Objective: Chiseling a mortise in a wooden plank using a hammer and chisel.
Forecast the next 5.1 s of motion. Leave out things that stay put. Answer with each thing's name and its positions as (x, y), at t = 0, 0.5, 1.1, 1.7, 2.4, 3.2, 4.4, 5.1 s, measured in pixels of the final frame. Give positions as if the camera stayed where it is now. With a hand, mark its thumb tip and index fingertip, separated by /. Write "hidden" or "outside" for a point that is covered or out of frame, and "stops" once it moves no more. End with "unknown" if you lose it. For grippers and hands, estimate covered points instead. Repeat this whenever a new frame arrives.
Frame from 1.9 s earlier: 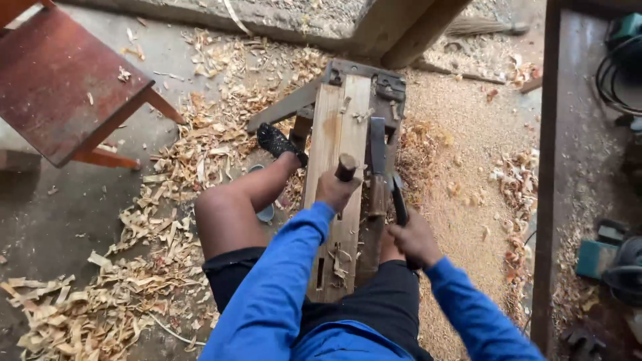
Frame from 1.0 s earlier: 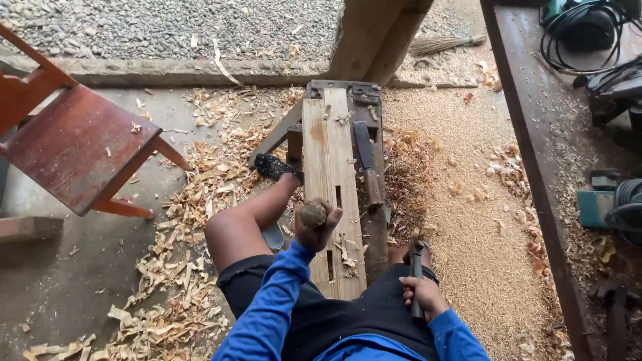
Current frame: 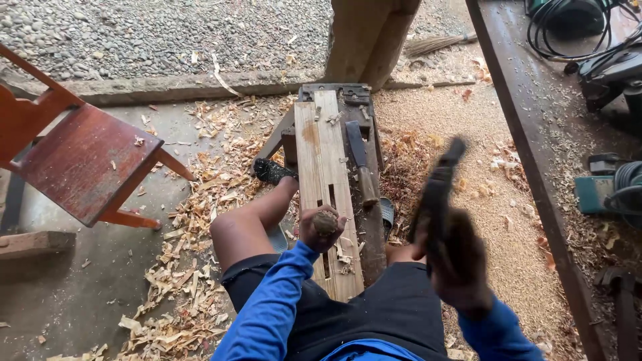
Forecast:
narrow chisel with wooden handle: (325, 225) (324, 221) (316, 160) (315, 225) (331, 250) (330, 245) (325, 254) (332, 252)
claw hammer with dark handle: (435, 209) (395, 217) (387, 234) (386, 270) (394, 269) (392, 263) (397, 267) (398, 265)
left hand: (346, 219)/(336, 220) (344, 221)/(337, 215) (335, 149)/(330, 156) (334, 211)/(332, 211) (343, 219)/(338, 215) (349, 236)/(348, 241) (329, 259)/(330, 267) (339, 250)/(341, 268)
right hand: (424, 239)/(423, 225) (365, 247)/(375, 229) (380, 250)/(384, 259) (383, 261)/(381, 277) (389, 252)/(385, 268) (392, 251)/(386, 268) (398, 252)/(389, 268) (401, 252)/(391, 269)

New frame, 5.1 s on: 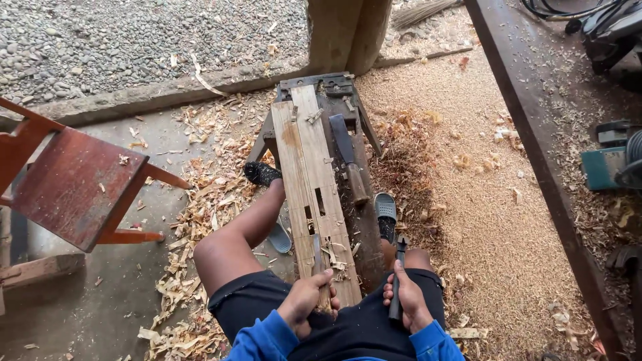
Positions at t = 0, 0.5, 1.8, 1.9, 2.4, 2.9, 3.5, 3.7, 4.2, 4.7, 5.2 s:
narrow chisel with wooden handle: (321, 275) (319, 270) (323, 271) (325, 271) (331, 277) (329, 273) (329, 271) (325, 270) (283, 201) (310, 260) (317, 264)
claw hammer with dark handle: (397, 277) (396, 279) (397, 282) (396, 283) (430, 340) (409, 353) (385, 293) (391, 286) (404, 277) (408, 275) (408, 273)
left hand: (329, 272)/(331, 291) (330, 267)/(332, 280) (331, 268)/(336, 279) (333, 265)/(341, 278) (328, 263)/(341, 278) (327, 262)/(341, 275) (341, 271)/(342, 273) (343, 289)/(327, 281) (306, 226)/(291, 223) (321, 272)/(315, 269) (326, 275)/(323, 275)
right hand: (399, 263)/(390, 281) (397, 263)/(389, 282) (396, 268)/(390, 286) (395, 270)/(389, 288) (388, 342)/(392, 319) (372, 337)/(372, 316) (381, 312)/(388, 302) (383, 301)/(392, 301) (395, 287)/(395, 294) (401, 280)/(398, 289) (400, 278)/(398, 290)

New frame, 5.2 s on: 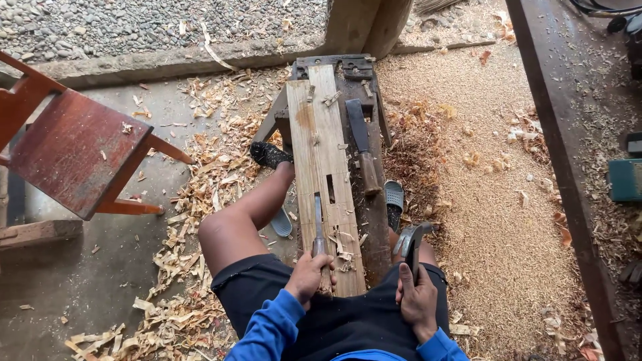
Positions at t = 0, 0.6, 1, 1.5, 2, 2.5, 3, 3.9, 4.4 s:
narrow chisel with wooden handle: (321, 246) (322, 248) (321, 247) (319, 233) (310, 212) (338, 221) (294, 173) (328, 260) (338, 256)
claw hammer with dark handle: (412, 261) (412, 262) (413, 262) (395, 271) (390, 251) (417, 278) (414, 282) (407, 278) (421, 344)
left hand: (330, 257)/(326, 257) (331, 259)/(330, 261) (326, 251)/(316, 229) (327, 223)/(319, 210) (289, 204)/(313, 188) (343, 229)/(344, 198) (278, 129)/(302, 150) (345, 266)/(334, 250) (361, 272)/(355, 266)
right hand: (404, 265)/(400, 277) (405, 266)/(401, 278) (404, 266)/(400, 278) (390, 278)/(393, 270) (381, 271)/(385, 266) (415, 278)/(406, 291) (414, 279)/(403, 292) (405, 276)/(398, 290) (394, 321)/(398, 305)

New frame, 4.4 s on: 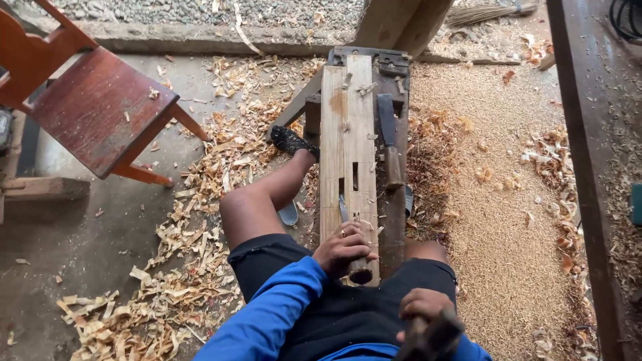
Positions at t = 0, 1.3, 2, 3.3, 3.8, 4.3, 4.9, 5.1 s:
narrow chisel with wooden handle: (352, 244) (350, 236) (345, 230) (349, 165) (350, 156) (351, 182) (325, 156) (300, 141)
claw hammer with dark handle: (426, 338) (380, 300) (363, 281) (410, 251) (521, 234) (418, 195) (446, 283) (442, 284)
left hand: (373, 262)/(368, 255) (364, 267)/(365, 262) (350, 258)/(362, 251) (370, 158)/(362, 155) (369, 154)/(364, 143) (377, 183)/(362, 175) (339, 107)/(334, 123) (312, 111)/(305, 118)
right hand: (401, 313)/(406, 298) (379, 311)/(388, 296) (376, 295)/(379, 281) (399, 264)/(399, 267) (416, 213)/(411, 205) (411, 215)/(411, 212) (451, 283)/(434, 296) (447, 277)/(431, 292)

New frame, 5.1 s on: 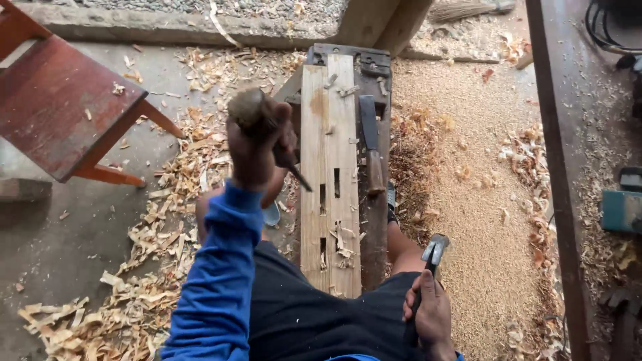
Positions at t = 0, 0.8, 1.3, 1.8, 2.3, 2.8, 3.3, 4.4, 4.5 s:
narrow chisel with wooden handle: (275, 143) (320, 182) (330, 249) (330, 238) (329, 240) (332, 190) (327, 233) stops
claw hammer with dark handle: (425, 279) (406, 271) (391, 271) (349, 295) (366, 352) (371, 270) (348, 280) (348, 285) (349, 294)
left hand: (286, 110)/(280, 117) (347, 174)/(332, 171) (350, 268)/(342, 261) (349, 263)/(344, 257) (347, 264)/(345, 259) (350, 184)/(343, 186) (346, 266)/(342, 261) (338, 255)/(343, 252) (338, 254)/(344, 250)
right hand: (430, 273)/(415, 287) (406, 276)/(396, 290) (389, 288)/(383, 298) (357, 313)/(367, 293) (364, 324)/(366, 311) (365, 286)/(375, 275) (366, 308)/(369, 291) (360, 291)/(365, 278) (359, 306)/(364, 293)

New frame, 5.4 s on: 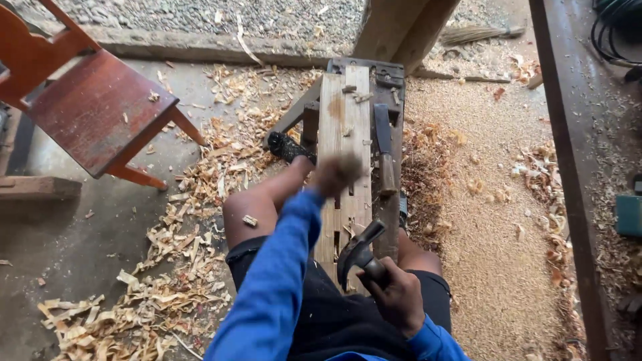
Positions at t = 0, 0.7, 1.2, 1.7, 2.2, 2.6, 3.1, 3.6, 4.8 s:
narrow chisel with wooden handle: (343, 174) (334, 166) (335, 170) (336, 175) (340, 172) (341, 197) (344, 180) (338, 170) (326, 146)
claw hammer with dark handle: (369, 263) (407, 269) (404, 261) (404, 258) (514, 223) (387, 194) (413, 278) (412, 297) (406, 293)
left hand: (357, 181)/(352, 179) (360, 158)/(345, 166) (359, 161)/(346, 167) (361, 166)/(349, 173) (362, 163)/(353, 163) (362, 194)/(352, 188) (363, 176)/(356, 178) (355, 137)/(346, 146) (349, 137)/(339, 145)
right hand: (362, 279)/(375, 276) (395, 283)/(393, 281) (393, 274)/(390, 274) (393, 272)/(391, 269) (407, 219)/(410, 214) (386, 215)/(395, 215) (415, 275)/(405, 290) (411, 293)/(401, 307) (409, 275)/(398, 291)

